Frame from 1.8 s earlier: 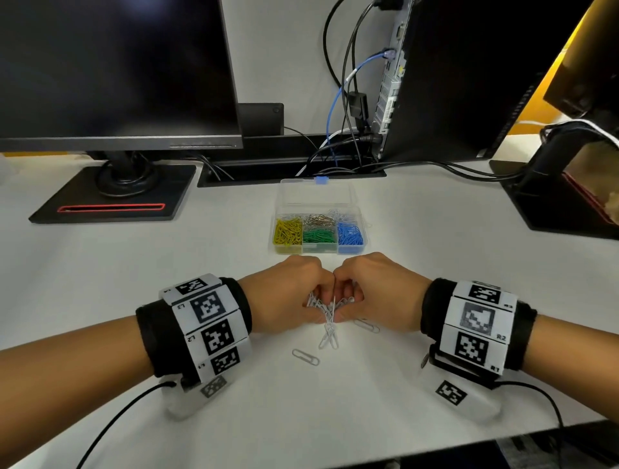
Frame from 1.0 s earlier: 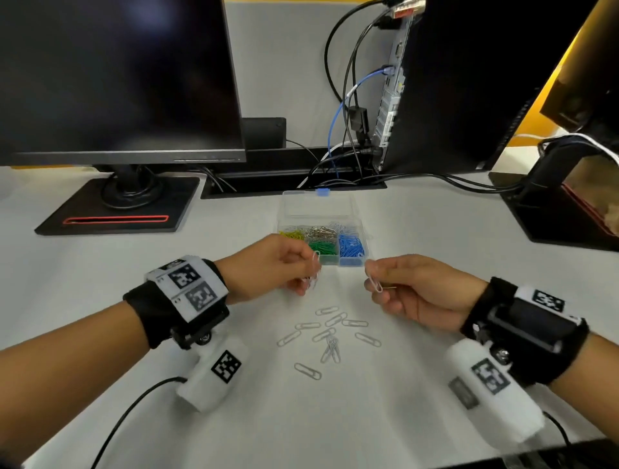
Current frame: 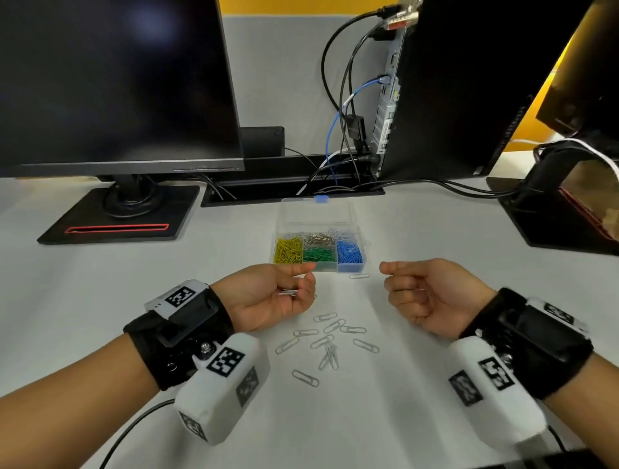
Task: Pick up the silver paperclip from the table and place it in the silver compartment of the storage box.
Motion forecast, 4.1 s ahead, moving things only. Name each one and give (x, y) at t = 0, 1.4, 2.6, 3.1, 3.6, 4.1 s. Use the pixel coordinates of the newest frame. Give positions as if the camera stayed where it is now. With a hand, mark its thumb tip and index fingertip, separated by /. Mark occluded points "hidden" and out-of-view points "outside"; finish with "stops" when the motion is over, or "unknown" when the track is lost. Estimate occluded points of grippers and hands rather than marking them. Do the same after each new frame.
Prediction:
silver paperclip: (366, 345) (366, 345) (366, 345) (366, 345) (366, 345) (372, 333)
bunch of silver paperclips: (288, 292) (286, 268) hidden hidden (294, 289) hidden
bunch of silver paperclips: hidden (423, 274) hidden hidden (409, 299) hidden
left hand: (300, 288)/(316, 268) (294, 254)/(288, 246) (316, 337)/(295, 322) (303, 303)/(291, 317) (310, 264)/(297, 272) (304, 269)/(288, 293)
right hand: (395, 277)/(387, 271) (385, 263)/(400, 267) (353, 333)/(359, 324) (377, 299)/(394, 307) (383, 276)/(383, 280) (366, 324)/(379, 327)

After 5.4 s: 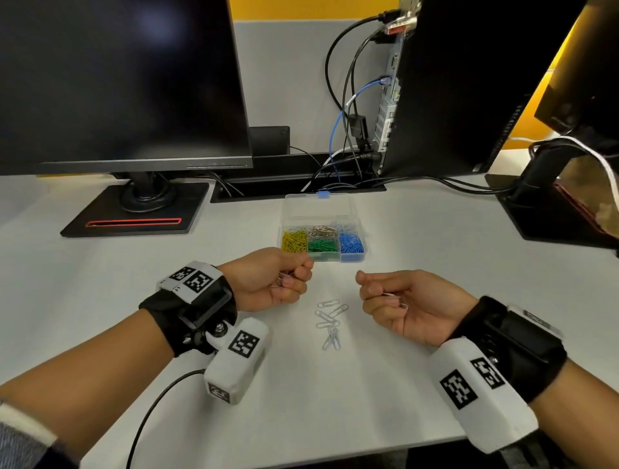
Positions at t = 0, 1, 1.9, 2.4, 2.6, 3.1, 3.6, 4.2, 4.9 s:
bunch of silver paperclips: (398, 301) hidden (367, 285) (416, 304) (419, 307) (422, 315) (422, 311) (421, 313) hidden
small cluster of silver paperclips: (332, 339) (365, 321) hidden hidden hidden hidden hidden hidden hidden
left hand: (306, 261)/(309, 266) (330, 305)/(331, 290) (335, 324)/(312, 301) (324, 304)/(322, 289) (327, 293)/(312, 300) (321, 266)/(326, 282) (350, 305)/(328, 281) (339, 295)/(326, 299) (316, 207)/(308, 213)
right hand: (364, 291)/(360, 281) (346, 327)/(377, 316) (352, 293)/(359, 299) (377, 266)/(397, 279) (381, 281)/(375, 276) (388, 289)/(378, 283) (381, 285)/(376, 293) (386, 284)/(401, 288) (335, 195)/(328, 198)

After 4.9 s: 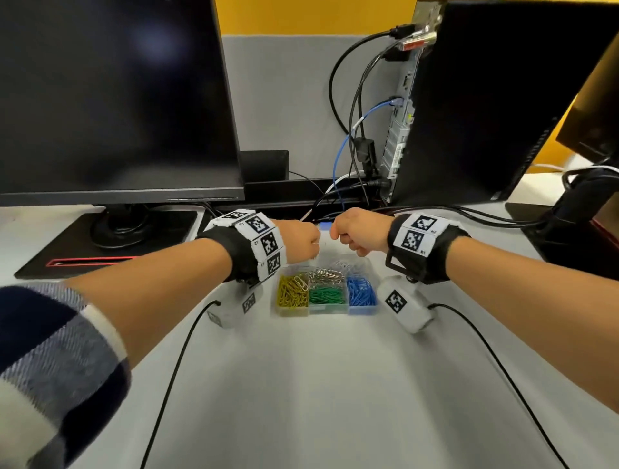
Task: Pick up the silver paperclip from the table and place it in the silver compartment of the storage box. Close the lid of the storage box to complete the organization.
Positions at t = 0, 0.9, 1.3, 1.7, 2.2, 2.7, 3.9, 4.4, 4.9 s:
bunch of silver paperclips: hidden (313, 251) (304, 255) (315, 269) hidden hidden hidden hidden hidden
bunch of silver paperclips: hidden (348, 243) (338, 246) (340, 265) hidden hidden hidden hidden hidden
left hand: (319, 244)/(309, 249) (332, 231)/(322, 250) (324, 228)/(322, 248) (307, 233)/(310, 249) (306, 252)/(330, 259) (307, 273)/(313, 266) (311, 255)/(310, 256) (291, 244)/(289, 252) (286, 257)/(283, 256)
right hand: (340, 230)/(333, 235) (334, 232)/(332, 241) (336, 236)/(320, 240) (344, 241)/(330, 236) (336, 261)/(340, 264) (330, 260)/(334, 264) (359, 242)/(346, 255) (362, 250)/(344, 263) (370, 245)/(360, 248)

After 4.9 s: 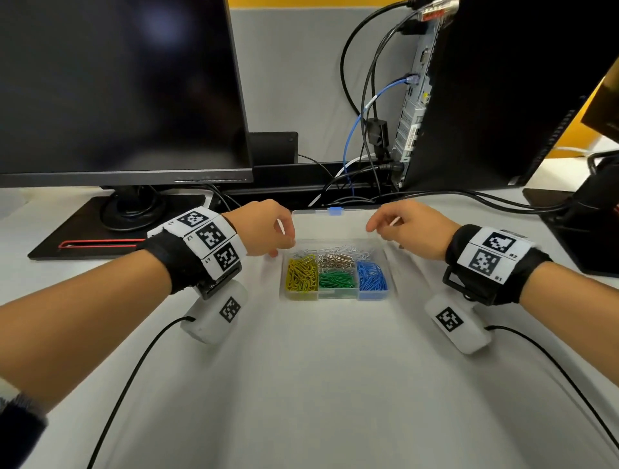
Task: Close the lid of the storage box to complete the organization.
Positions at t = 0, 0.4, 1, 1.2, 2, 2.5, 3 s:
clear plastic storage box lid: (334, 226) (334, 227) (329, 209) (334, 232) (333, 272) stops
left hand: (295, 241)/(292, 241) (295, 240)/(290, 242) (277, 222)/(286, 231) (275, 211)/(285, 240) (308, 283)/(306, 253) (316, 287)/(308, 254) (308, 278)/(304, 246)
right hand: (381, 230)/(370, 233) (377, 236)/(377, 241) (387, 213)/(378, 220) (393, 213)/(379, 232) (352, 286)/(336, 250) (347, 289)/(343, 240) (356, 287)/(354, 242)

